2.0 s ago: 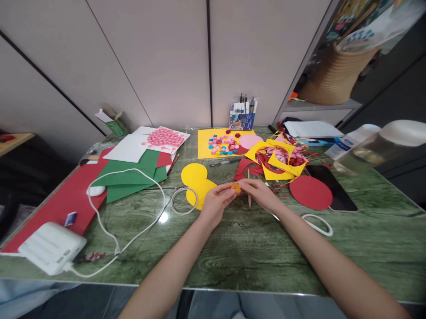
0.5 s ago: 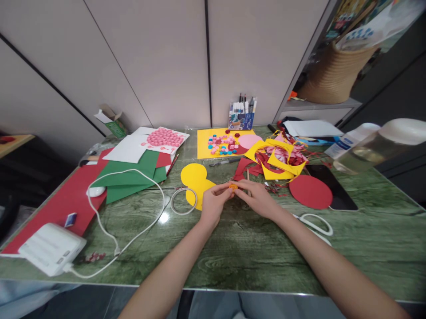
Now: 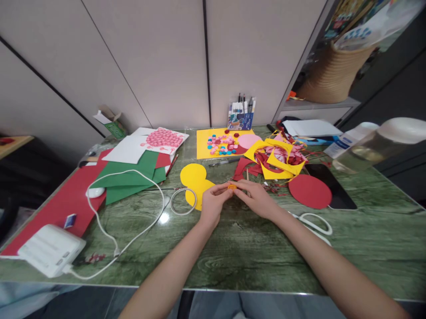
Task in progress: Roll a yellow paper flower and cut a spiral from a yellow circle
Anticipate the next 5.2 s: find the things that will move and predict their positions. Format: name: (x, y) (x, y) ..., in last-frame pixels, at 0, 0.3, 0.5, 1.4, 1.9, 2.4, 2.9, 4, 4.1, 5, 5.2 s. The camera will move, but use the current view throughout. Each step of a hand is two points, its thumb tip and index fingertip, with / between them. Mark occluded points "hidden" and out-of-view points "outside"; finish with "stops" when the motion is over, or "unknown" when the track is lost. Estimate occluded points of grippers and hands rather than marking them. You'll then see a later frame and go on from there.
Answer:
wooden pencil-like stick: (248, 188) (248, 188) (248, 188) (254, 176) (255, 191) (249, 201) (245, 202) (250, 192) stops
right hand: (235, 190)/(225, 183) (241, 183)/(233, 178) (249, 178)/(251, 184) (246, 182)/(241, 181) (241, 193)/(235, 191) (235, 194)/(239, 200) (236, 196)/(229, 194) (232, 190)/(232, 187) stops

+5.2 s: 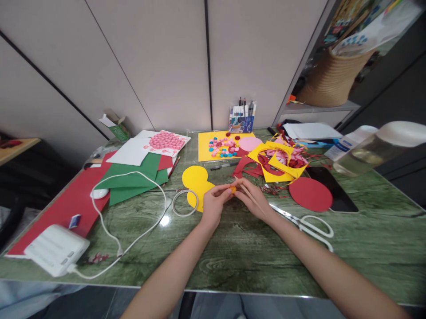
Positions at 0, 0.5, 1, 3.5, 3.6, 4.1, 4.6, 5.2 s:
wooden pencil-like stick: (250, 195) (250, 196) (249, 195) hidden (261, 207) (253, 203) (254, 200) (255, 199)
left hand: (233, 190)/(231, 186) (234, 192)/(232, 186) (234, 191)/(231, 186) (238, 193)/(234, 187) stops
right hand: (236, 193)/(233, 188) (235, 192)/(233, 189) (236, 192)/(232, 189) (265, 201)/(261, 185) (245, 198)/(248, 187) (235, 198)/(242, 196) stops

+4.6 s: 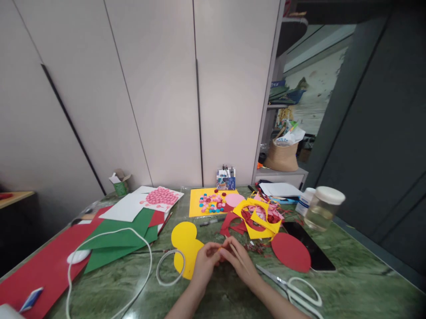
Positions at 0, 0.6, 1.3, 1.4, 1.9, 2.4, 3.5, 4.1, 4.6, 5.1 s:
wooden pencil-like stick: (237, 256) (238, 256) (237, 256) (237, 256) (237, 254) (239, 252) (245, 265) (243, 261) (243, 251) (244, 256)
left hand: (225, 251)/(222, 249) (224, 249)/(223, 247) (219, 250)/(216, 246) (218, 250)/(216, 246) (215, 251)/(214, 245) (217, 244)/(218, 243) (215, 248)/(215, 246) (218, 250)/(217, 247) (219, 247)/(219, 244) (226, 253)/(226, 247)
right hand: (222, 250)/(225, 251) (222, 252)/(226, 251) (221, 251)/(227, 250) (221, 251)/(227, 250) (221, 248)/(227, 250) (223, 247)/(227, 245) (223, 255)/(221, 250) (222, 253)/(220, 249) (226, 242)/(220, 246) (224, 254)/(221, 248)

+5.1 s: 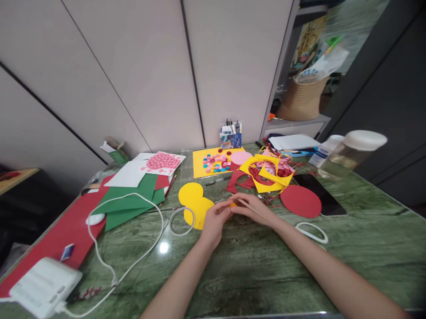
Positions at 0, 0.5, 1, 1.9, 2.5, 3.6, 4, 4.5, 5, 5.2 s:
small rolled yellow-orange paper flower: (233, 205) (231, 208) (229, 208) (230, 204) (227, 203) (222, 203) (220, 203) (222, 200) stops
left hand: (234, 209)/(234, 203) (226, 214)/(226, 202) (224, 214)/(223, 206) (228, 208)/(226, 202) (228, 206)/(225, 199) (226, 205)/(218, 197) (223, 203)/(215, 195) (226, 204)/(221, 197) (229, 206)/(226, 198) (229, 205)/(226, 198)
right hand: (232, 210)/(229, 204) (232, 210)/(228, 208) (229, 210)/(226, 208) (229, 207)/(228, 204) (234, 199)/(230, 200) (233, 202)/(231, 201) (233, 203)/(231, 200) (234, 202)/(231, 200) (241, 198)/(233, 202) (238, 208)/(238, 209)

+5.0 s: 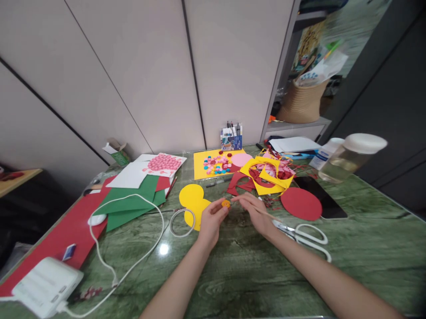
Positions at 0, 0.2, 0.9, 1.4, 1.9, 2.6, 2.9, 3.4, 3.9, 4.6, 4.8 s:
wooden pencil-like stick: (258, 210) (255, 216) (255, 217) (255, 220) (254, 220) (254, 221) (254, 220) (255, 216) (254, 222) stops
right hand: (241, 200)/(233, 203) (238, 210)/(238, 210) (238, 211)/(238, 212) (237, 212)/(237, 213) (238, 211)/(237, 213) (236, 212)/(236, 214) (237, 211)/(236, 212) (238, 208)/(238, 209) (238, 213)/(236, 213) stops

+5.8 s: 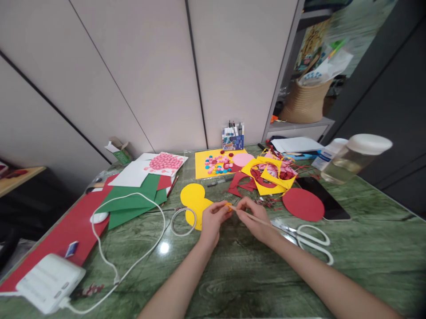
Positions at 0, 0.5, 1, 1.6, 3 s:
right hand: (239, 212)/(239, 213) (240, 209)/(241, 211) (240, 207)/(242, 208) (235, 209)/(233, 203) (237, 207)/(235, 203)

